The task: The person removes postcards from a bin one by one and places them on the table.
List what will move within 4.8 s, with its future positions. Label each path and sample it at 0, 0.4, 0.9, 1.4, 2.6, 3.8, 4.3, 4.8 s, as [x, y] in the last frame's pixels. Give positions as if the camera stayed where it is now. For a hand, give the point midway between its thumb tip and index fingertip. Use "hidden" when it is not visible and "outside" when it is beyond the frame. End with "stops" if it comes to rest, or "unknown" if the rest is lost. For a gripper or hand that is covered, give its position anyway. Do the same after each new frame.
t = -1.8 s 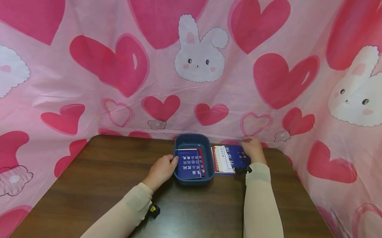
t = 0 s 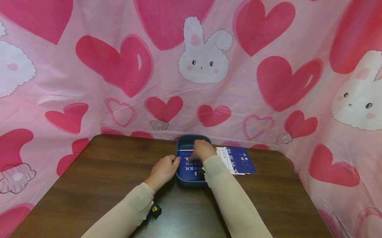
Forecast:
blue postcard with four rows of text: [190, 165] [193, 163] [202, 153] [218, 145] [246, 155] [244, 159] stops
right hand: [191, 155] [196, 151] [202, 141] [219, 134] [250, 146] [240, 144] [231, 134] [214, 132]

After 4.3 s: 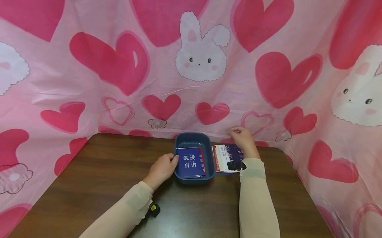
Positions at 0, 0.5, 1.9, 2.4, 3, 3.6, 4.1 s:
blue postcard reading 浪漫自由: [190, 161] [190, 161] [189, 162] [195, 152] [218, 141] [243, 145] [248, 153]
left hand: [177, 161] [177, 161] [177, 161] [177, 160] [176, 160] [176, 153] [176, 153]
right hand: [230, 132] [213, 130] [191, 153] [198, 139] [223, 129] [249, 134] [254, 146]

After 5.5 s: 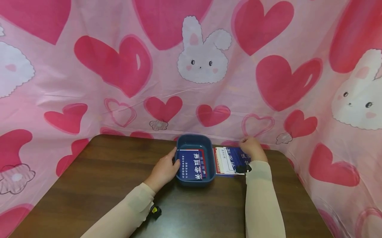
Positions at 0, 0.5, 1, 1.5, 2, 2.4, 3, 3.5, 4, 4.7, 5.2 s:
blue postcard with large and small text columns: [191, 165] [191, 165] [191, 165] [191, 165] [192, 165] [192, 161] [209, 144] [241, 141] [253, 150] [249, 155] [247, 159]
right hand: [241, 145] [211, 138] [197, 142] [191, 153] [192, 157] [192, 149] [210, 132] [245, 126] [259, 138] unknown

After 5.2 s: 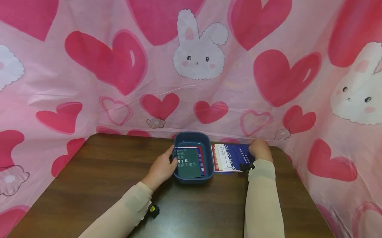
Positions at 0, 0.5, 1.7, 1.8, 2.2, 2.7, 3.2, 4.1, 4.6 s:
green postcard: [189, 163] [189, 163] [184, 166] [183, 166] [187, 157] [204, 141] [224, 131] [248, 146] hidden
right hand: [251, 148] [225, 135] [187, 153] [188, 154] [194, 143] [209, 133] [230, 122] [256, 139] unknown

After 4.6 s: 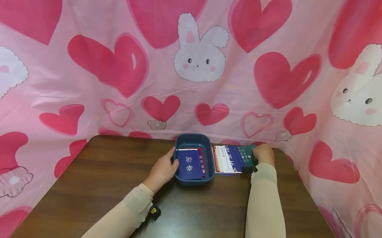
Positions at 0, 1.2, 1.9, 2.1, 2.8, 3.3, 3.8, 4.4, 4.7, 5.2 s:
blue postcard reading 幸运: [189, 164] [189, 164] [189, 164] [189, 164] [189, 164] [188, 165] [193, 159] [205, 144] [215, 138] [234, 137]

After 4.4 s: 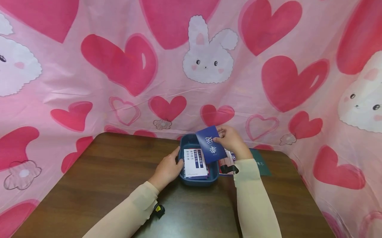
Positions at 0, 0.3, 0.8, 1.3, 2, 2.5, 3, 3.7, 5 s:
blue postcard reading 幸运: [211, 144] [222, 139] [240, 139] [258, 147] [258, 157] [258, 160] [256, 160] hidden [256, 162]
right hand: [215, 137] [226, 131] [244, 128] [266, 135] [266, 151] [265, 157] [257, 148] [227, 138] [197, 153]

